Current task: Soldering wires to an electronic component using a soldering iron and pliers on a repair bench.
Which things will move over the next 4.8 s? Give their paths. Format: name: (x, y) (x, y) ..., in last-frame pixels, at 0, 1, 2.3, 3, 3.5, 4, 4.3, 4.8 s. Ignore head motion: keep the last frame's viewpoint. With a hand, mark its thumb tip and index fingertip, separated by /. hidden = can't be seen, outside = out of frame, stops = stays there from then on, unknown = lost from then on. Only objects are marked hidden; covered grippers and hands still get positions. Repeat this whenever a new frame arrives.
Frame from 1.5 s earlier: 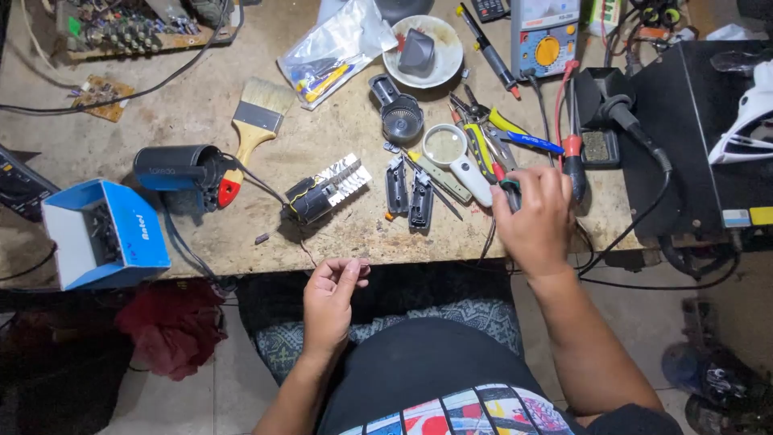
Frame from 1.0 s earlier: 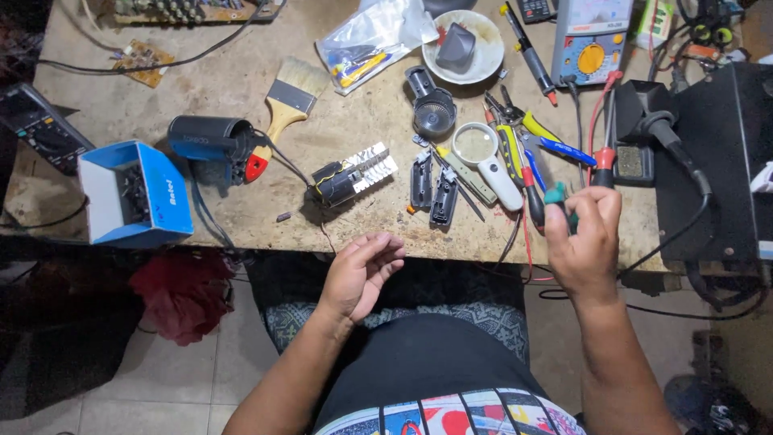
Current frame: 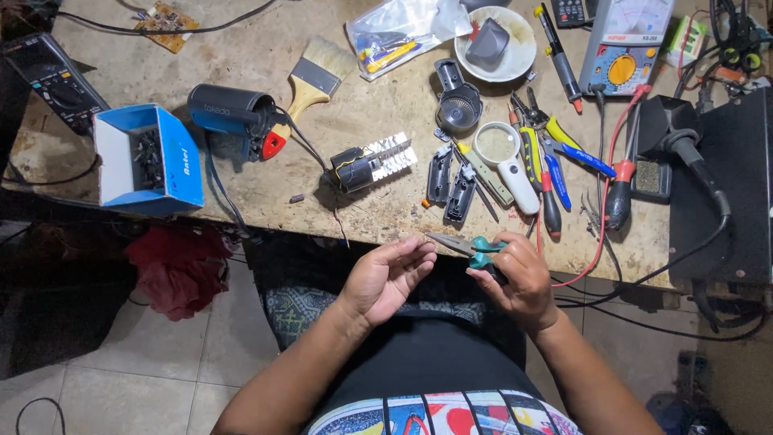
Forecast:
teal-handled needle-nose pliers: (481, 253) (485, 255) (565, 201) hidden hidden hidden hidden hidden
blue-handled flush cutters: (564, 162) (564, 162) (564, 162) (564, 162) (564, 162) (580, 143) (590, 131) (567, 160)
left hand: (415, 240)/(423, 241) (428, 216)/(423, 216) (429, 216)/(424, 214) (429, 231)/(422, 230) (419, 219)/(414, 219) (428, 213)/(426, 207) (426, 210)/(423, 206) (423, 206)/(417, 196)
right hand: (470, 271)/(490, 270) (472, 267)/(497, 277) (550, 212)/(569, 218) (558, 175)/(566, 175) (552, 171)/(562, 170) (547, 163)/(557, 166) (579, 140)/(583, 144) (563, 156)/(566, 145)

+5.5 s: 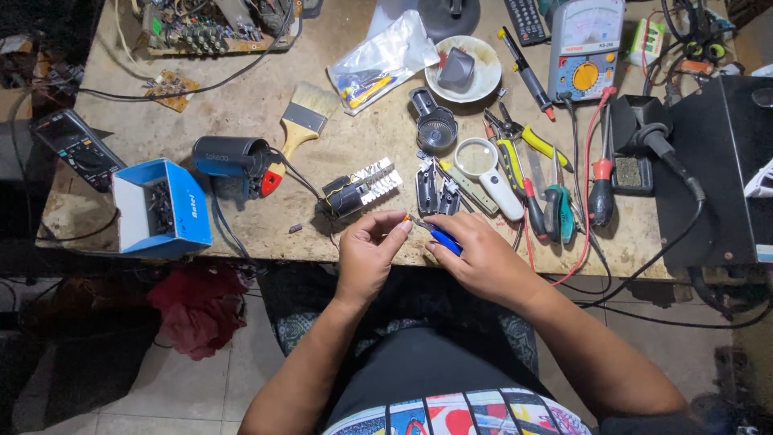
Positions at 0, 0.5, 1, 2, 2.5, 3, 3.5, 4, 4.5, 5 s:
blue-handled flush cutters: (440, 237) (449, 241) (521, 173) stops
left hand: (410, 223)/(404, 210) (430, 224)/(430, 219) (445, 176)/(445, 177) (407, 239)/(401, 229) (399, 261)/(399, 251) (401, 261)/(401, 252) (399, 262)/(404, 260) (409, 262)/(406, 252) (411, 260)/(413, 258) (414, 266)/(414, 264)
right hand: (429, 247)/(425, 218) (446, 250)/(438, 226) (513, 183)/(530, 158) (445, 250)/(442, 244) (426, 255)/(423, 252) (423, 254)/(421, 251) (423, 258)/(420, 253) (419, 262)/(414, 256) (417, 270)/(414, 254) (419, 264)/(418, 266)

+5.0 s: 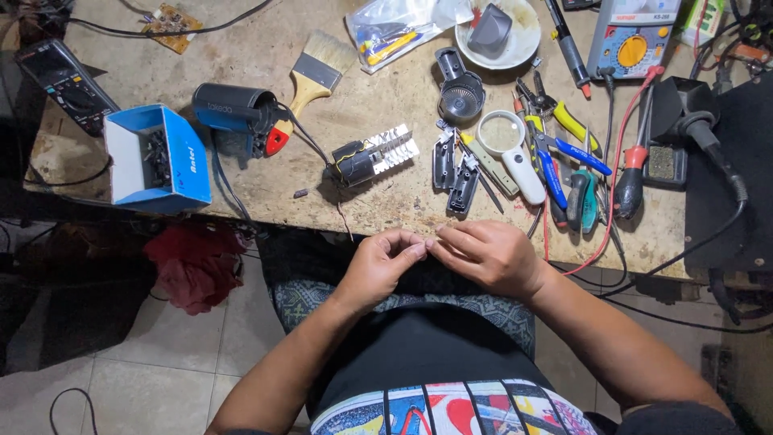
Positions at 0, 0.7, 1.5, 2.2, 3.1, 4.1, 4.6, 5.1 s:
tiny component with thin wire leads: (428, 243) (434, 246) (436, 248) (426, 247) (432, 252) (435, 258) (433, 252) (439, 255)
left hand: (429, 245)/(429, 244) (431, 246)/(433, 245) (435, 249)/(437, 242) (420, 246)/(423, 244) (423, 253)/(425, 249) (428, 257)/(430, 255) (423, 251)/(427, 248) (432, 262)/(434, 254)
right hand: (438, 245)/(436, 247) (441, 247)/(433, 244) (440, 250)/(438, 245) (439, 265)/(442, 219) (446, 248)/(440, 229) (445, 258)/(441, 257) (443, 264)/(444, 233) (445, 252)/(443, 261)

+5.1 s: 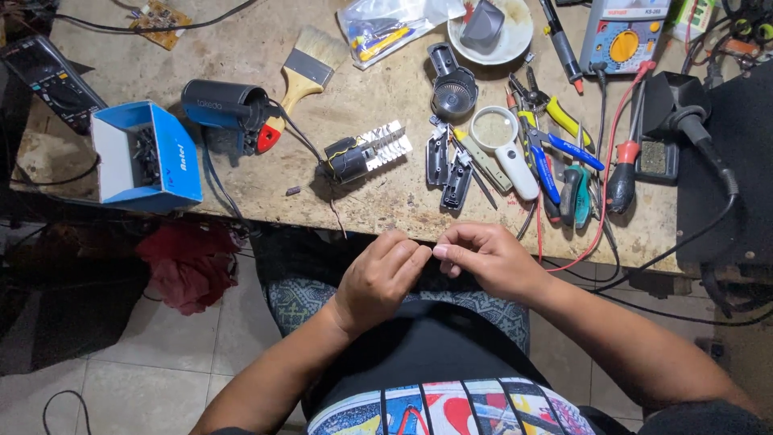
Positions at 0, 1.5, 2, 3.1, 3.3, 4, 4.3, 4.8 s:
teal-handled needle-nose pliers: (576, 181) (576, 181) (578, 180) (494, 247) (497, 244) (497, 240) (496, 243) (491, 252)
tiny component with thin wire leads: (434, 251) (445, 241) (444, 215) (434, 217) (431, 221) (432, 229) (431, 232) (425, 231)
left hand: (426, 259)/(429, 250) (437, 237)/(442, 232) (442, 227)/(439, 209) (434, 218)/(418, 211) (430, 225)/(411, 217) (429, 235)/(406, 225) (430, 239)/(406, 229) (426, 239)/(398, 232)
right hand: (440, 249)/(438, 257) (455, 250)/(449, 240) (562, 193)/(579, 207) (496, 265)/(514, 269) (495, 265)/(513, 263) (499, 264)/(519, 261) (499, 265)/(518, 261) (493, 270)/(514, 267)

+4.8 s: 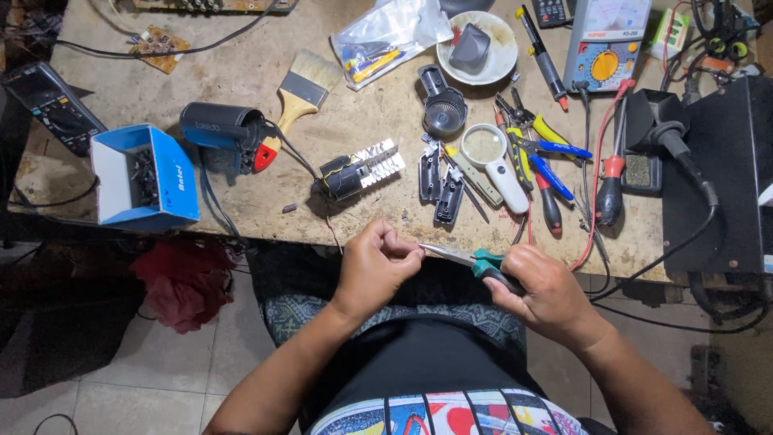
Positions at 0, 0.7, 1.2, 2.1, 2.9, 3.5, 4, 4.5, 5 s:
teal-handled needle-nose pliers: (484, 265) (448, 242) (402, 237) (408, 231) (413, 257) (412, 257) (413, 261) (398, 241) (402, 247)
yellow-handled wire stripper: (525, 128) (525, 128) (525, 128) (573, 78) (488, 201) (484, 201) (483, 202) (461, 250) (467, 236)
tiny component with thin wire leads: (420, 245) hidden hidden hidden (431, 190) (431, 190) (431, 194) (428, 204) hidden
left hand: (421, 253)/(394, 247) (453, 253)/(452, 223) (400, 239)/(410, 212) (412, 234)/(426, 214) (402, 240)/(444, 245) (403, 243)/(444, 248) (404, 249)/(444, 252) (410, 245)/(398, 216) (410, 252)/(423, 233)
right hand: (487, 283)/(507, 280) (468, 273)/(457, 272) (567, 132)/(563, 124) (588, 92)/(575, 112) (493, 228)/(500, 173) (492, 224)/(493, 177) (493, 222)/(492, 181) (467, 273)/(461, 291) (459, 258)/(477, 204)

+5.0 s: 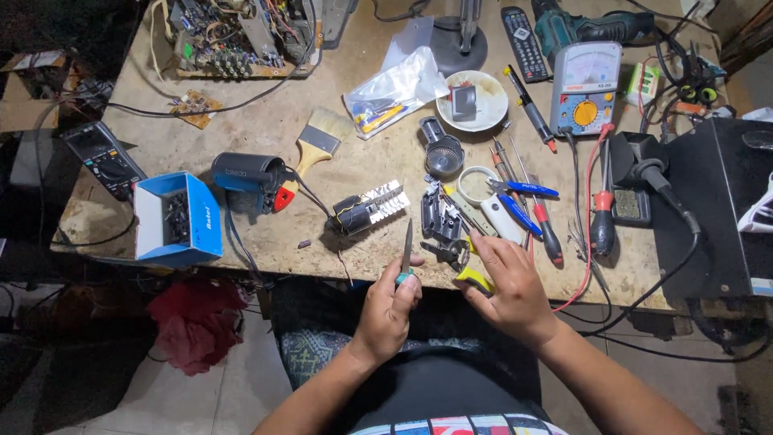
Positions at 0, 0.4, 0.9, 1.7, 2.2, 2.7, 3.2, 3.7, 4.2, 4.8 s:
teal-handled needle-nose pliers: (405, 273) (411, 281) (405, 276) (458, 278) (517, 172) (503, 181) stops
yellow-handled wire stripper: (465, 263) (481, 239) (518, 197) (535, 196) stops
tiny component with thin wire leads: hidden hidden hidden hidden hidden (510, 235) (419, 251) (392, 253) hidden hidden
left hand: (412, 277)/(424, 261) (414, 282)/(434, 274) (417, 283)/(419, 264) (455, 297)/(467, 256) (515, 185)/(526, 154) (509, 232)/(505, 229) (413, 248)/(416, 251) (384, 250)/(390, 253) (377, 247)/(378, 254) (398, 252)/(398, 255)
right hand: (459, 284)/(472, 232) (477, 263)/(491, 213) (509, 208)/(526, 185) (522, 211)/(516, 214) (562, 217)/(558, 224) (517, 232)/(515, 236) (422, 253)/(422, 249) (395, 251)/(394, 249) (444, 393)/(421, 411) (413, 351)/(415, 313)

